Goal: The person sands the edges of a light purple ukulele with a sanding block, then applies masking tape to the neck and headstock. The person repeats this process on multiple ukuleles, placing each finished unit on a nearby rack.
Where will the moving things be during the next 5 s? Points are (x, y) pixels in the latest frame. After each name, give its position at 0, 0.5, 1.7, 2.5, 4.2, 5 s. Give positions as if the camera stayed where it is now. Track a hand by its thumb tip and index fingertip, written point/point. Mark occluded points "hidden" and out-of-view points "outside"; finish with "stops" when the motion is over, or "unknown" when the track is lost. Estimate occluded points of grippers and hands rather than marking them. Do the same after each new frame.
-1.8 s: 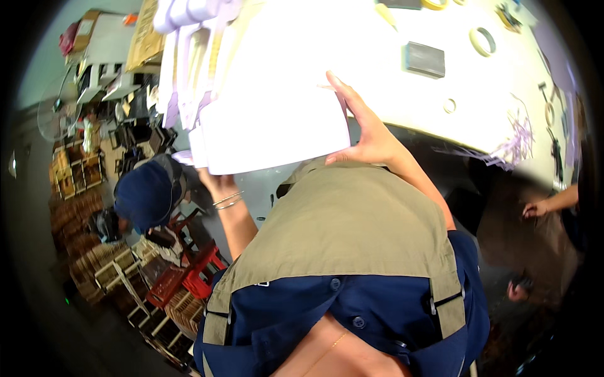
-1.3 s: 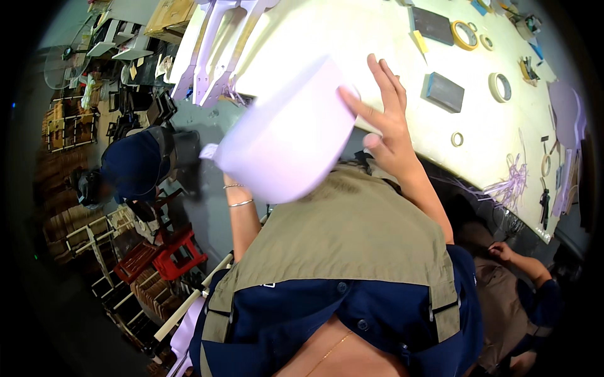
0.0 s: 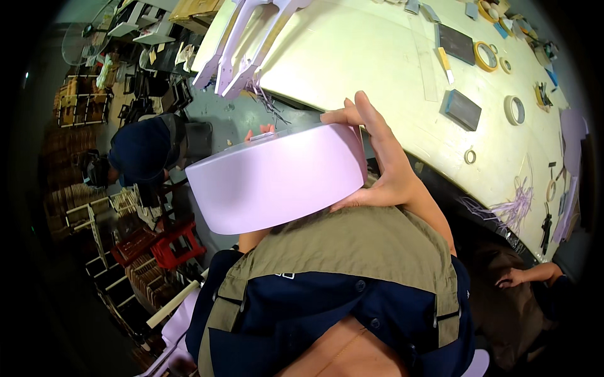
light purple ukulele: (276, 177) (304, 162) (360, 78) (334, 92) (368, 100) (246, 112)
left hand: (261, 149)/(270, 150) (252, 138)/(261, 140) (337, 45)/(337, 20) (223, 81)/(235, 74) (258, 73)/(266, 42) (238, 71)/(226, 52)
right hand: (333, 212)/(354, 88) (364, 180)/(377, 99) (410, 121)/(437, 94) (441, 130)/(409, 110) (452, 139)/(434, 122) (426, 121)/(388, 121)

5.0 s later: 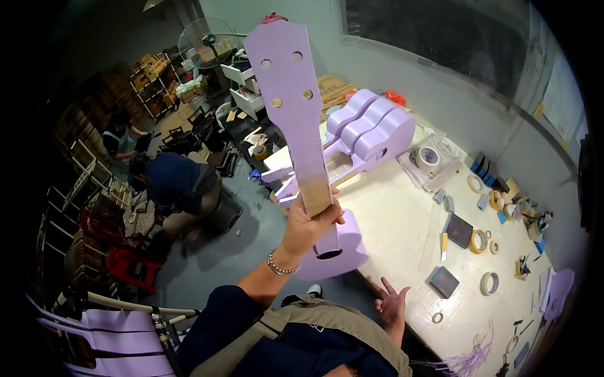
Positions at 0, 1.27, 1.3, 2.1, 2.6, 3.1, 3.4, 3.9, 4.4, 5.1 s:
light purple ukulele: (326, 231) (376, 252) (383, 250) (416, 260) (414, 259) (406, 247) (411, 250) (420, 251) (414, 237) (416, 243)
small masking tape roll: (438, 318) (438, 318) (439, 314) (454, 262) (468, 264) (468, 234) (505, 192) (514, 114) (452, 238) (436, 273)
left hand: (337, 208)/(334, 192) (362, 177)/(369, 160) (372, 175)/(377, 159) (443, 254)/(449, 247) (433, 247)/(432, 242) (427, 227)/(437, 217) (425, 230)/(449, 218) (433, 234)/(456, 226) (445, 197)/(459, 185) (450, 203)/(464, 191)
right hand: (412, 285)/(383, 279) (423, 305)/(425, 306) (425, 308)/(428, 309) (444, 269)/(450, 265) (476, 258)/(475, 252) (442, 240)/(449, 240) (488, 204)/(487, 201) (494, 116)/(492, 117) (450, 238)/(456, 231) (434, 271)/(444, 264)

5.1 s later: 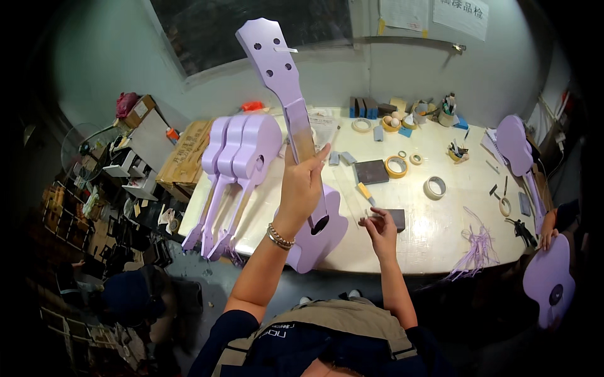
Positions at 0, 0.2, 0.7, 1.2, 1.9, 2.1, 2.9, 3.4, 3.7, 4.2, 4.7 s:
light purple ukulele: (316, 215) (316, 220) (328, 229) (318, 222) (315, 221) (319, 220) (314, 220) (333, 213) (329, 202) (376, 185) (345, 180)
small masking tape roll: (370, 219) (362, 193) (359, 197) (368, 183) (344, 60) (323, 43) (397, 214) (403, 240) stops
left hand: (320, 162)/(326, 143) (331, 173)/(330, 156) (350, 197)/(348, 193) (326, 187)/(322, 187) (320, 192)/(331, 168) (323, 194)/(334, 170) (305, 188)/(272, 162) (378, 236)/(392, 224) (373, 264)/(374, 263) (325, 279)/(326, 272) (297, 283)/(298, 277)
right hand: (366, 219)/(371, 207) (363, 201)/(372, 184) (357, 203)/(361, 189) (367, 189)/(370, 173) (311, 119)/(318, 107) (280, 100)/(292, 86) (393, 236)/(397, 227) (372, 276)/(377, 262) (378, 283)/(387, 272) (373, 269)/(378, 269) (353, 271)/(361, 258)

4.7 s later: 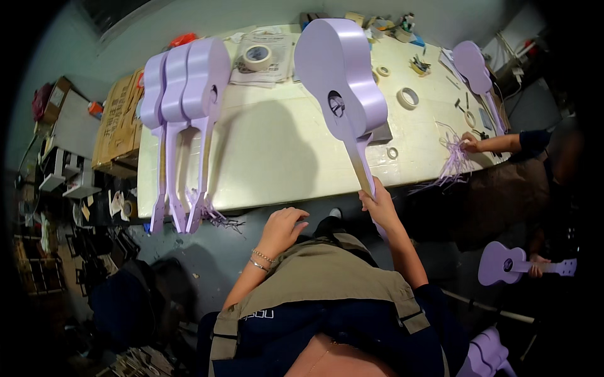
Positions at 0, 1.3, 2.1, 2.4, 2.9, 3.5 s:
light purple ukulele: (342, 94) (223, 101) hidden hidden hidden hidden
light purple ukulele: (474, 367) (474, 367) (474, 367) (467, 368) (477, 376) (432, 309)
left hand: (304, 224)/(304, 216) (277, 257)/(275, 250) (380, 261)/(386, 254) (385, 268)/(390, 261) (382, 270)/(387, 261) (455, 286)/(451, 284)
right hand: (359, 192)/(362, 177) (266, 173)/(262, 172) (482, 365)/(482, 373) outside outside (413, 296)/(417, 281)

